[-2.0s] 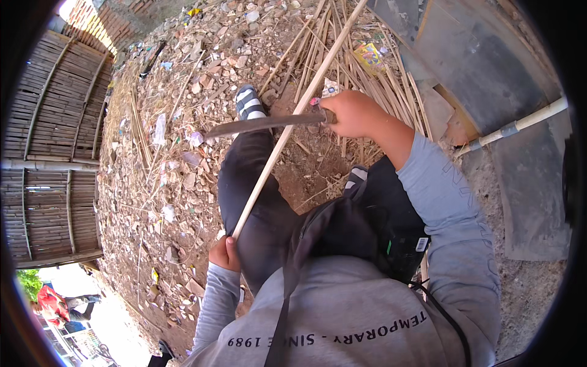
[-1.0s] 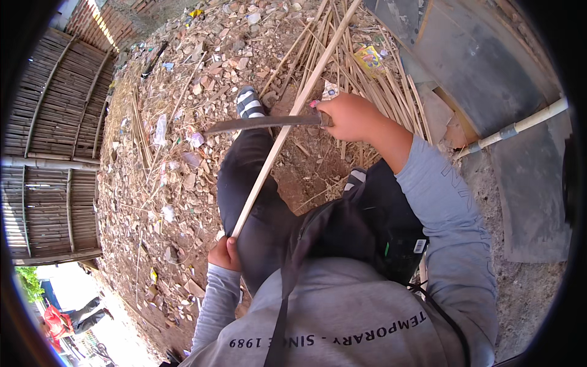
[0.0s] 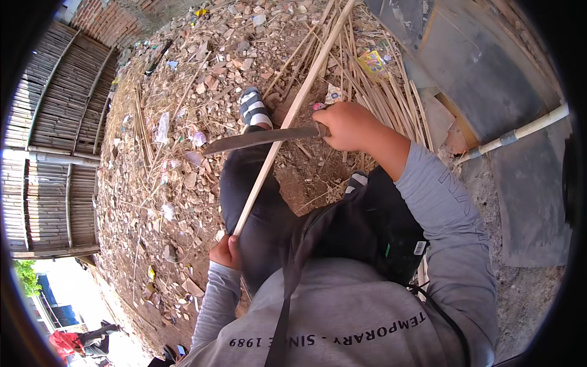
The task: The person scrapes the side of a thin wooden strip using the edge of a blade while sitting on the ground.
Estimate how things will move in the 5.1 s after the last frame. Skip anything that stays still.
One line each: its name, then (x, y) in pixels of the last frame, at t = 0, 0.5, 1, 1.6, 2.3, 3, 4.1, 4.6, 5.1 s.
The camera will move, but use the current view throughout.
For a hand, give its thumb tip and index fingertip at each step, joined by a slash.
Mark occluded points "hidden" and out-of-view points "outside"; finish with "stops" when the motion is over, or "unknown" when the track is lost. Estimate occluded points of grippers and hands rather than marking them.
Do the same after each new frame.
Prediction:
long metal machete blade: (271, 136) (270, 150) (272, 135) (268, 129) (262, 156) (264, 167) (271, 114) (272, 119) (266, 160)
right hand: (328, 137)/(327, 129) (328, 142)/(325, 131) (330, 136)/(329, 126) (327, 133)/(326, 125) (321, 145)/(316, 135) (321, 148)/(317, 138) (326, 126)/(325, 116) (331, 125)/(327, 116) (321, 143)/(319, 134)

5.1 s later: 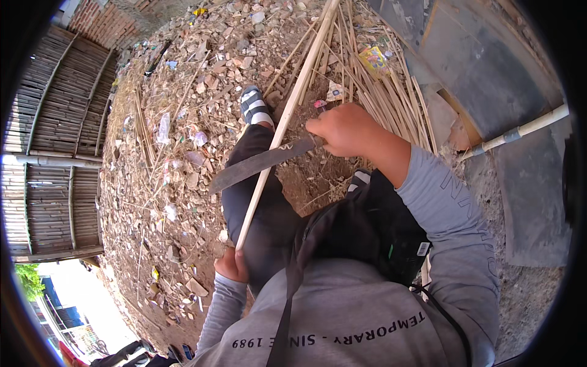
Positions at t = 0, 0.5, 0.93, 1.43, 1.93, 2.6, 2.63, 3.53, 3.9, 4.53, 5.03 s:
long metal machete blade: (268, 159) (273, 109) (275, 106) (278, 107) (275, 122) (306, 63) (302, 63) (280, 120) (280, 110) (287, 95) (285, 102)
thin wooden strip: (283, 125) (281, 124) (282, 125) (286, 125) (285, 126) (297, 123) (296, 122) (288, 128) (289, 129) (294, 138) (292, 134)
right hand: (324, 142)/(322, 132) (327, 126)/(325, 114) (328, 126)/(322, 112) (335, 124)/(337, 117) (338, 122)/(335, 114) (345, 101)/(352, 97) (344, 101)/(352, 96) (333, 132)/(334, 119) (330, 130)/(331, 118) (334, 125)/(334, 113) (338, 128)/(335, 115)

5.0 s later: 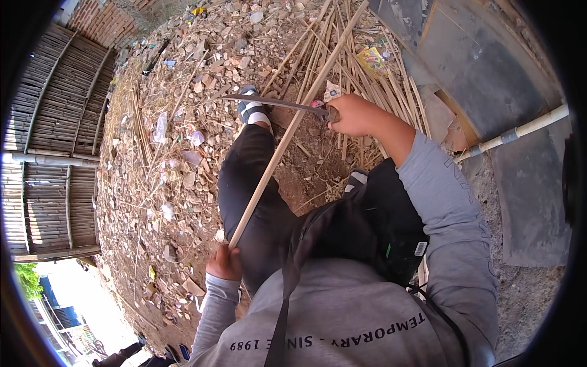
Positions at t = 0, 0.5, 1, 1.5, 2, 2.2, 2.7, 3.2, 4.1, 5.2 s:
long metal machete blade: (281, 103) (288, 105) (307, 86) (306, 70) (304, 79) (303, 80) (320, 57) (304, 78) (289, 107) (277, 120)
thin wooden strip: (288, 135) (296, 137) (292, 141) (295, 128) (295, 129) (292, 133) (292, 129) (290, 147) (284, 149) (284, 149)
left hand: (236, 248)/(229, 248) (235, 248)/(228, 246) (235, 245)/(228, 245) (231, 249)/(224, 250) (224, 259)/(218, 258) (224, 259)/(218, 258) (225, 255)/(220, 260) (228, 245)/(223, 245) (228, 239)/(224, 249) (232, 239)/(226, 247)
right hand: (334, 129)/(331, 116) (345, 119)/(343, 110) (354, 111)/(356, 105) (358, 101)/(358, 93) (355, 104)/(356, 96) (351, 110)/(353, 103) (351, 100)/(357, 91) (349, 106)/(351, 96) (345, 118)/(347, 109) (335, 127)/(334, 117)

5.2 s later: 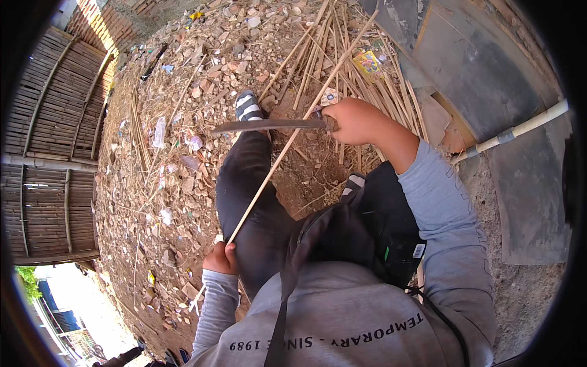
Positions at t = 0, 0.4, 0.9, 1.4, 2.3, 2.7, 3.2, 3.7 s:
long metal machete blade: (276, 124) (280, 121) (299, 74) (279, 102) (284, 110) (275, 131) (291, 90) (298, 85)
right hand: (334, 131)/(333, 121) (336, 129)/(336, 118) (344, 114)/(347, 109) (333, 132)/(334, 120) (335, 123)/(340, 111) (331, 132)/(332, 122) (338, 120)/(340, 113) (340, 116)/(345, 108)

